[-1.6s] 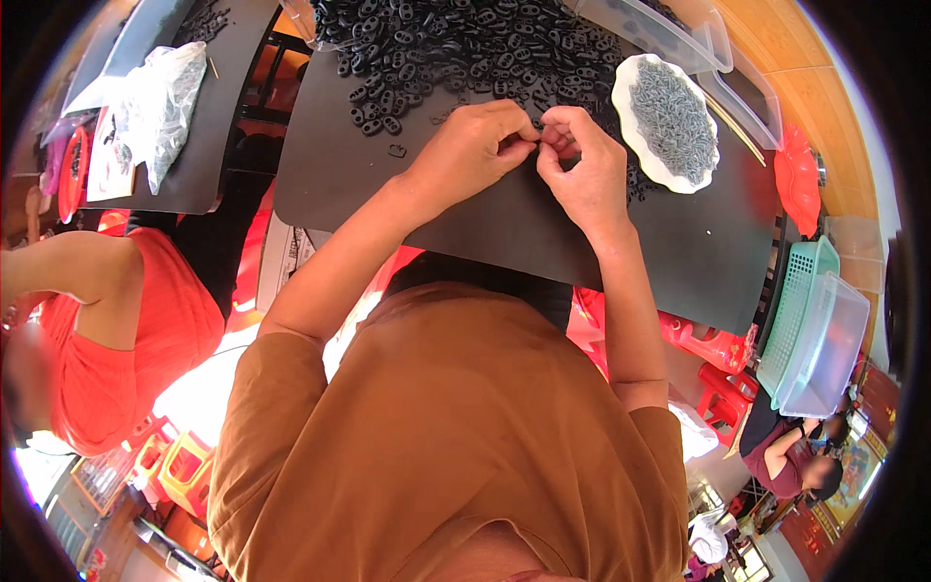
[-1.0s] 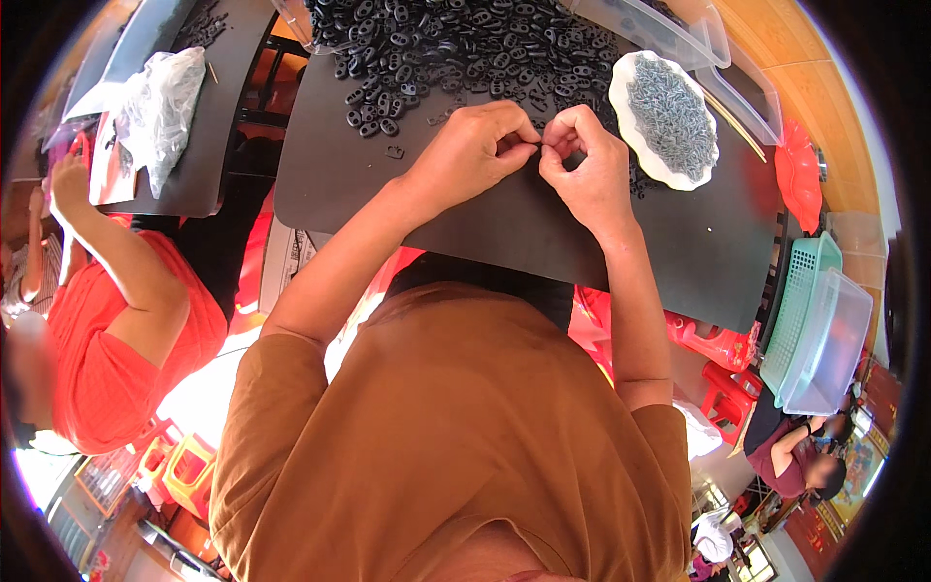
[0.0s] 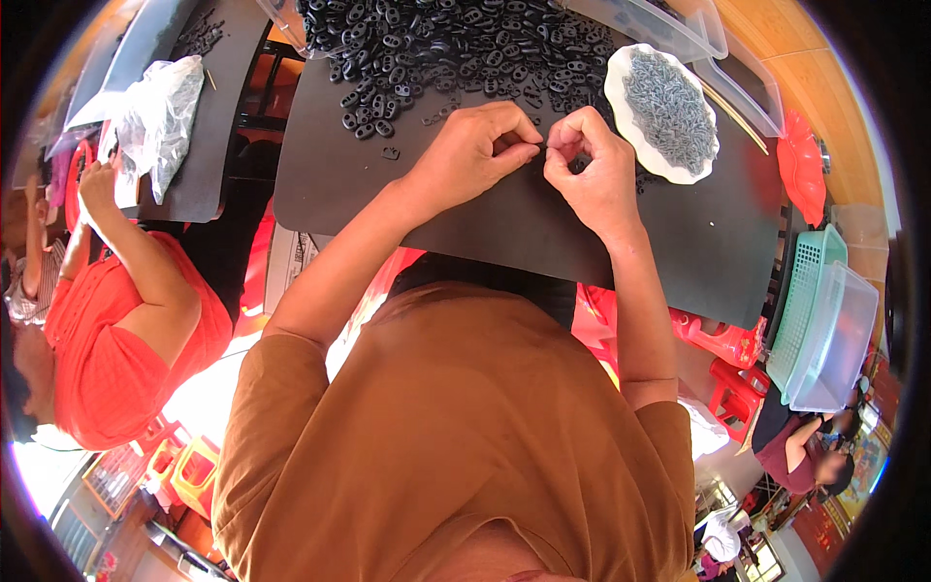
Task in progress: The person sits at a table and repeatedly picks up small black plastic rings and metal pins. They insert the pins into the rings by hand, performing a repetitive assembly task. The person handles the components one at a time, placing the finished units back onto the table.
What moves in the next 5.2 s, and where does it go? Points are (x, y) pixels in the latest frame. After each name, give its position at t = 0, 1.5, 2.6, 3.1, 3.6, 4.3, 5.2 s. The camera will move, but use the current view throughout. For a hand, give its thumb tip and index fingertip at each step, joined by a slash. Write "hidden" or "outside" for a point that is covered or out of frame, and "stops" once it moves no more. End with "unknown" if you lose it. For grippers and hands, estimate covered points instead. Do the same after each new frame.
black oval plastic ring: (541, 145) (539, 144) (535, 132) (539, 140) (542, 148) (528, 143) (553, 116)
left hand: (524, 146)/(525, 138) (532, 150)/(533, 139) (532, 137)/(530, 129) (532, 147)/(531, 138) (535, 154)/(537, 143) (523, 147)/(521, 139) (548, 120)/(551, 115)
right hand: (549, 149)/(562, 141) (550, 147)/(555, 131) (550, 142)/(548, 128) (551, 149)/(553, 137) (555, 154)/(558, 145) (567, 153)/(571, 146) (562, 121)/(563, 107)

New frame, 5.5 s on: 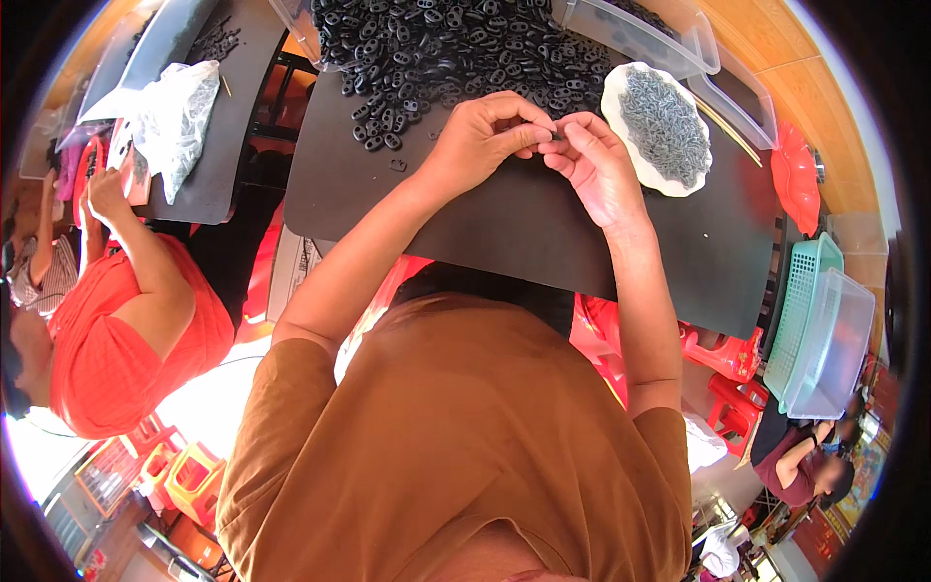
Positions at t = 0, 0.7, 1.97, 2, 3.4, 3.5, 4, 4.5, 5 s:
black oval plastic ring: (554, 134) (512, 111) (541, 133) (542, 133) (533, 116) (533, 116) (558, 113) (540, 122) (531, 117)
small black plastic clip: (561, 137) (562, 133) (550, 134) (551, 134) (542, 118) stops
left hand: (543, 131)/(550, 128) (517, 119)/(531, 102) (538, 138)/(533, 138) (538, 139)/(533, 138) (520, 121)/(525, 107) (522, 122)/(527, 107) (526, 130)/(526, 121) (527, 132)/(529, 116) (524, 121)/(527, 105)
right hand: (572, 129)/(563, 123) (566, 133)/(571, 123) (545, 141)/(547, 130) (543, 141)/(545, 132) (539, 121)/(544, 115) (539, 120)/(544, 114) (554, 115)/(555, 108) (551, 121)/(553, 116) (551, 124)/(552, 116)

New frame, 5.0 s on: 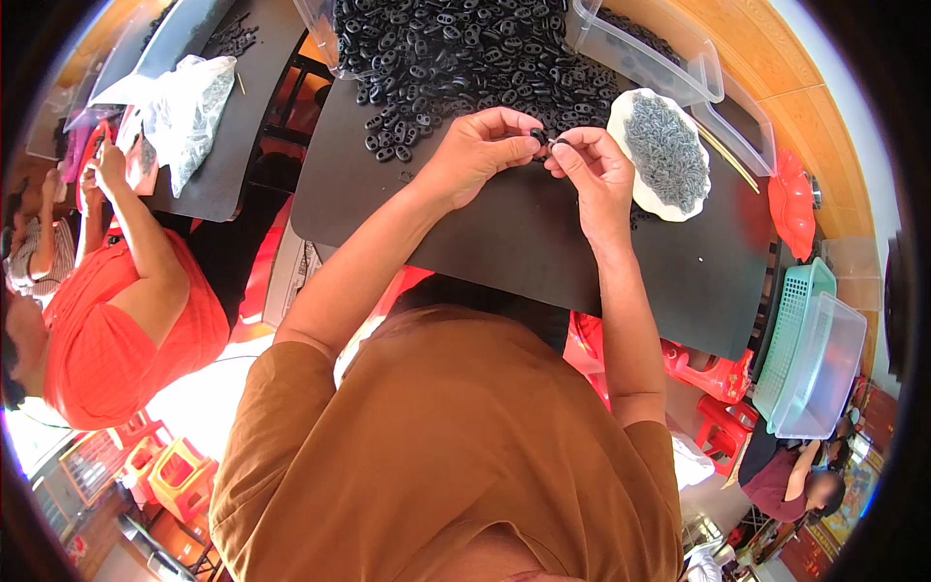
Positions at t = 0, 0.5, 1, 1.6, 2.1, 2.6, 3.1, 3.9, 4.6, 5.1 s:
black oval plastic ring: (540, 138) (544, 143) (544, 145) (548, 155) (546, 168) (549, 173) (549, 177) hidden hidden hidden
small black plastic clip: (557, 141) (557, 144) (553, 146) (552, 157) (549, 168) (551, 173) (552, 177) hidden hidden hidden
small black plastic clip: hidden hidden hidden hidden hidden hidden hidden hidden (540, 130) (560, 131)
left hand: (532, 142)/(536, 127) (535, 144)/(541, 128) (535, 147)/(546, 132) (536, 152)/(540, 148) (539, 160)/(538, 160) (537, 172)/(538, 167) (539, 176)/(540, 176) (528, 142)/(531, 133) (537, 138)/(545, 128) (555, 138)/(560, 120)
right hand: (558, 146)/(559, 139) (558, 148)/(559, 143) (555, 151)/(556, 146) (550, 164)/(556, 154) (540, 181)/(544, 150) (541, 181)/(548, 161) (541, 187)/(548, 171) (654, 107)/(656, 98) (640, 155)/(642, 145) (633, 140)/(634, 136)

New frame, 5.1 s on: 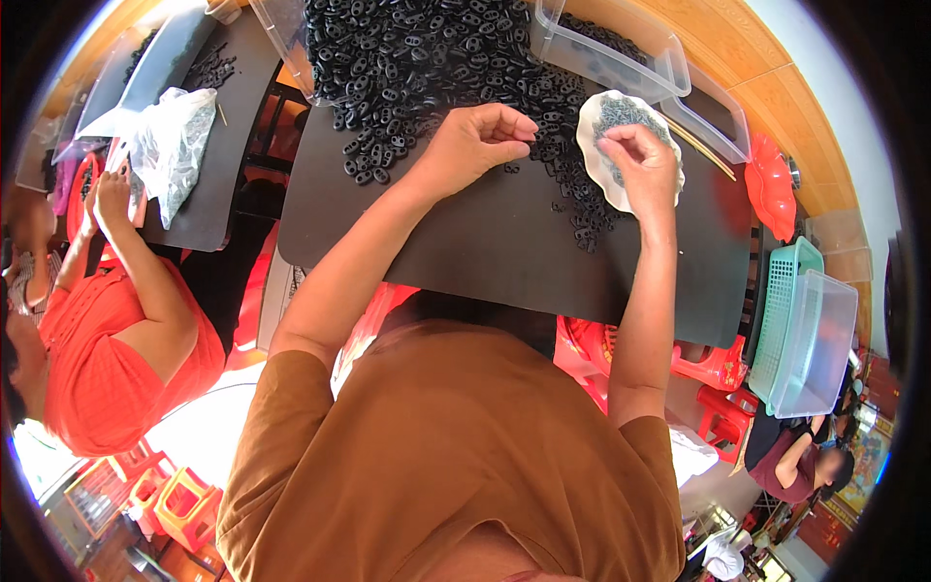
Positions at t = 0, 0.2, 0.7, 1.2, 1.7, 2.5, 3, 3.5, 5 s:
small metal pin: (599, 138) (547, 137) (545, 139) (543, 140) hidden hidden hidden hidden (535, 148)
left hand: (525, 148)/(529, 130) (535, 146)/(537, 132) (530, 154)/(535, 148) (532, 136)/(533, 134) (529, 141)/(527, 136) stops
right hand: (602, 143)/(603, 138) (549, 143)/(547, 135) (543, 157)/(540, 153) (548, 145)/(548, 138) (548, 148)/(547, 141) (539, 155)/(543, 142) (547, 148)/(547, 139) (544, 149)/(544, 140) (538, 154)/(538, 149)

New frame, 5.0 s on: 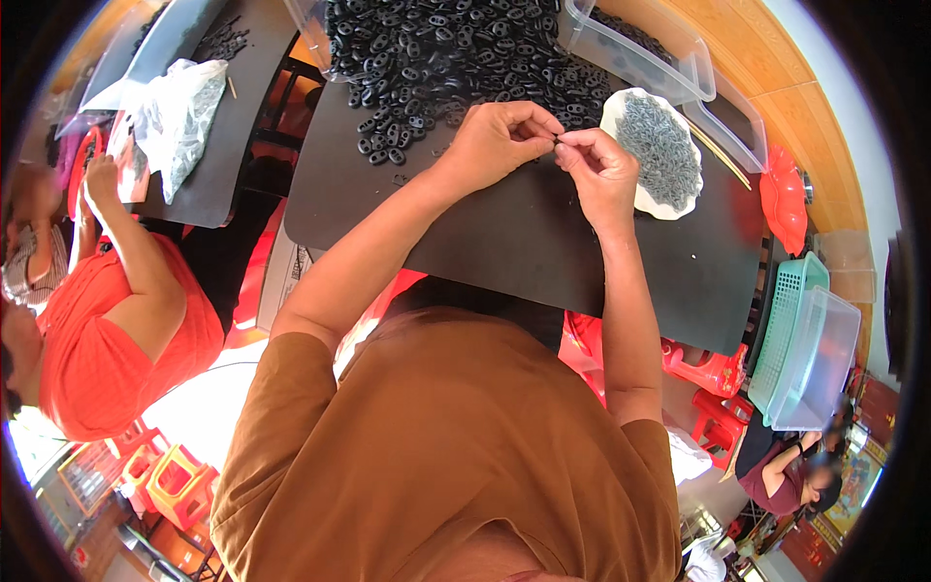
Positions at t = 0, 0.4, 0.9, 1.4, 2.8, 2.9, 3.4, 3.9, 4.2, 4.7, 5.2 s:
left hand: (547, 146)/(551, 133) (460, 129)/(464, 121) (464, 150)/(465, 135) (521, 138)/(528, 122) (516, 163)/(523, 153) (503, 168)/(512, 156) (484, 168)/(488, 158) (519, 152)/(525, 146) (538, 159)/(541, 143) (528, 144)/(525, 129) (525, 144)/(529, 128)
right hand: (560, 146)/(560, 141) (578, 139)/(578, 130) (562, 145)/(564, 137) (562, 143)/(559, 138) (581, 136)/(578, 136) (580, 136)/(578, 135) (579, 136)/(576, 134) (571, 141)/(569, 135) (565, 140)/(563, 134) (568, 139)/(567, 135) (553, 145)/(553, 141)

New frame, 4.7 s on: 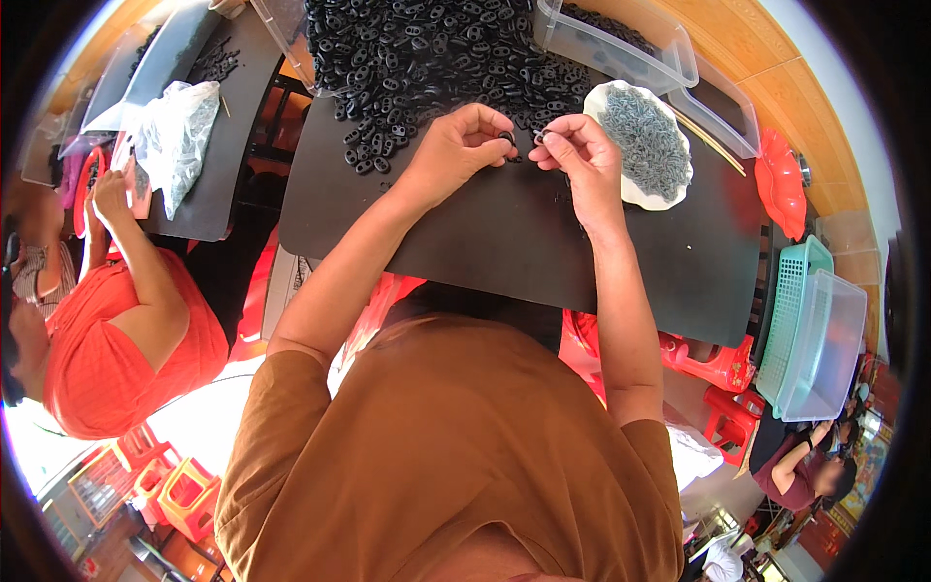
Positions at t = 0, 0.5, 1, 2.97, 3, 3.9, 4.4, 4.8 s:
small black plastic clip: (541, 137) (527, 138) (526, 140) (515, 171) (515, 171) (519, 167) (521, 164) (628, 24)
black oval plastic ring: (508, 138) (516, 138) (518, 141) (511, 171) (511, 171) (514, 167) (516, 164) (625, 22)
left hand: (509, 145)/(506, 130) (507, 144)/(511, 128) (508, 145)/(512, 129) (502, 172)/(506, 165) (502, 172)/(506, 165) (502, 177)/(504, 172) (495, 159)/(505, 152) (499, 161)/(506, 153)
right hand: (548, 136)/(547, 132) (535, 143)/(534, 140) (533, 143)/(533, 141) (514, 179)/(519, 164) (515, 180)/(520, 165) (521, 181)/(523, 181) (524, 174)/(531, 165) (642, 31)/(637, 16)

